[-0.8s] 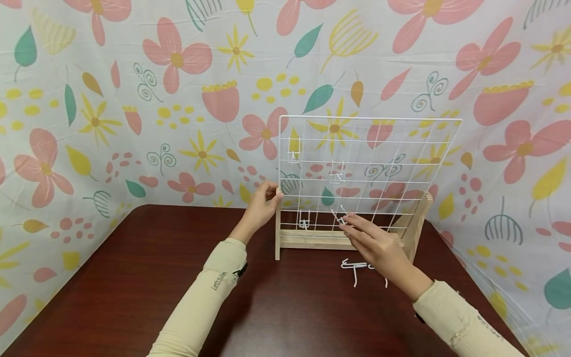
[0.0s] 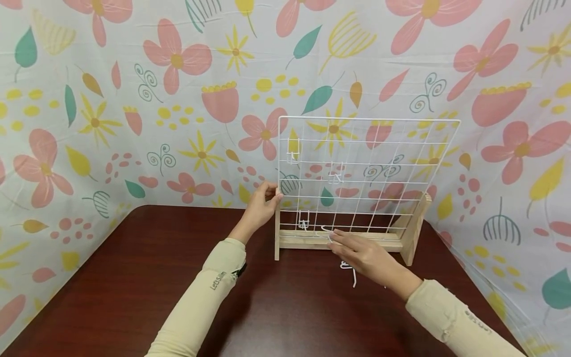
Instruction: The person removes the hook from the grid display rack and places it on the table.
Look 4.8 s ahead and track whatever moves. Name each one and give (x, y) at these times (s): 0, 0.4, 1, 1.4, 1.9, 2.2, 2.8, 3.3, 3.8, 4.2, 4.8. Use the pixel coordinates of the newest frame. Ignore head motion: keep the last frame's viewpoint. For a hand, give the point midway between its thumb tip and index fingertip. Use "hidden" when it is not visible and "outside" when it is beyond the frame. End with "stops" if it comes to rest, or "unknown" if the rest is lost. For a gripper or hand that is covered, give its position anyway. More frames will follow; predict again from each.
white metal display hook: (330, 233) (326, 241) (324, 253) (324, 257) (324, 262) (325, 263) (326, 265) stops
right hand: (342, 250) (341, 256) (339, 264) (337, 268) (338, 273) (339, 274) (339, 276) (338, 279) (336, 283) stops

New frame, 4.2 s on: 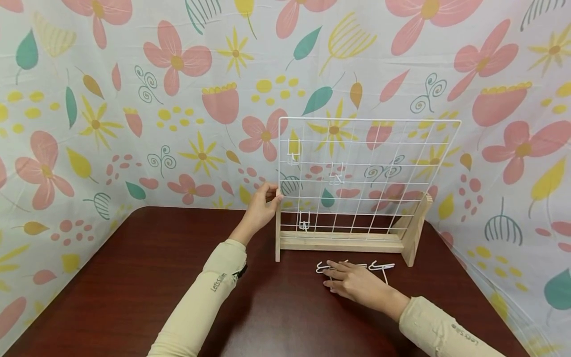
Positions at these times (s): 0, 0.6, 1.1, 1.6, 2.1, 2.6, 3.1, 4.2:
right hand: (337, 287) (336, 288) (338, 286) (339, 281) (345, 254) (357, 222) (361, 202) (348, 178)

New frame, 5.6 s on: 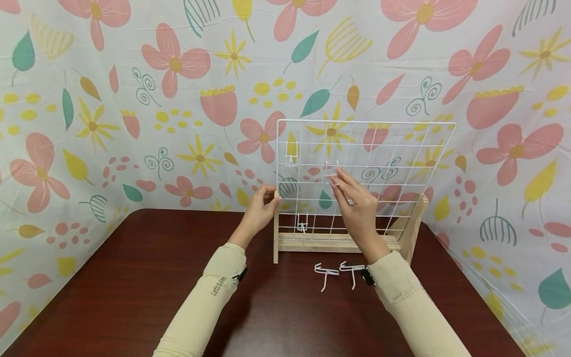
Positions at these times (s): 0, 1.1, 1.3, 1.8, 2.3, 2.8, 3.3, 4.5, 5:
white metal display hook: (331, 176) (321, 191) (315, 195) (305, 210) (298, 222) (294, 233) (295, 242) (294, 257) (296, 259)
right hand: (342, 181) (333, 197) (329, 205) (318, 221) (313, 232) (311, 244) (313, 252) (309, 266) (309, 270)

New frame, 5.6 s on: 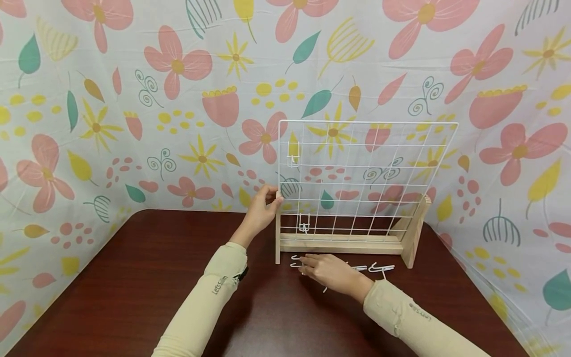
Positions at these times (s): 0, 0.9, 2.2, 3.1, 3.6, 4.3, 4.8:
right hand: (312, 271) (311, 276) (308, 283) (312, 272) (317, 244) (315, 230) (312, 227)

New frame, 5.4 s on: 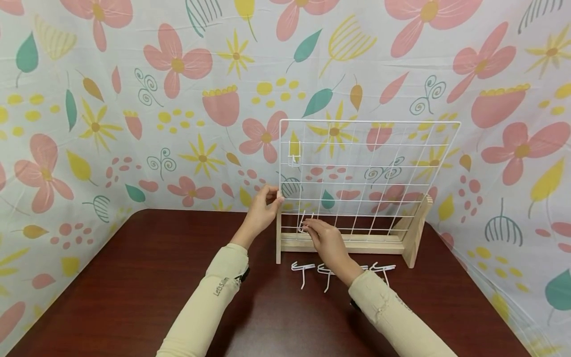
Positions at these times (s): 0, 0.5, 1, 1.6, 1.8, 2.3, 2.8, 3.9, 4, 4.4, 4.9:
white metal display hook: (304, 226) (304, 225) (303, 223) (307, 224) (310, 226) (315, 227) (323, 232) (349, 244) (352, 245) (359, 253) (368, 259)
right hand: (313, 226) (313, 224) (312, 224) (316, 227) (319, 228) (324, 231) (333, 236) (360, 250) (363, 251) (373, 258) (380, 267)

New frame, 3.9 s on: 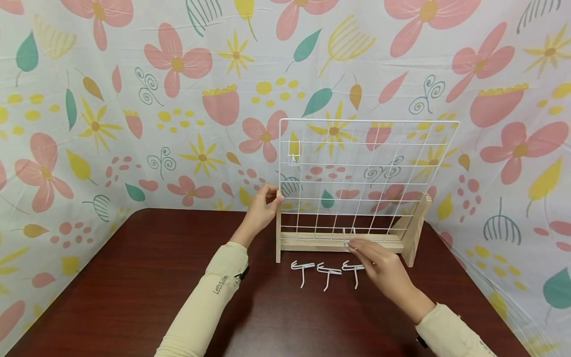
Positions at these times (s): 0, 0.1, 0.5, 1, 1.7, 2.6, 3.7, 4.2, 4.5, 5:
white metal display hook: (349, 243) (351, 244) (359, 252) (367, 258) (375, 266) (374, 275) (372, 280) stops
right hand: (360, 249) (362, 250) (372, 257) (379, 266) (388, 274) (390, 286) (390, 294) (390, 297) stops

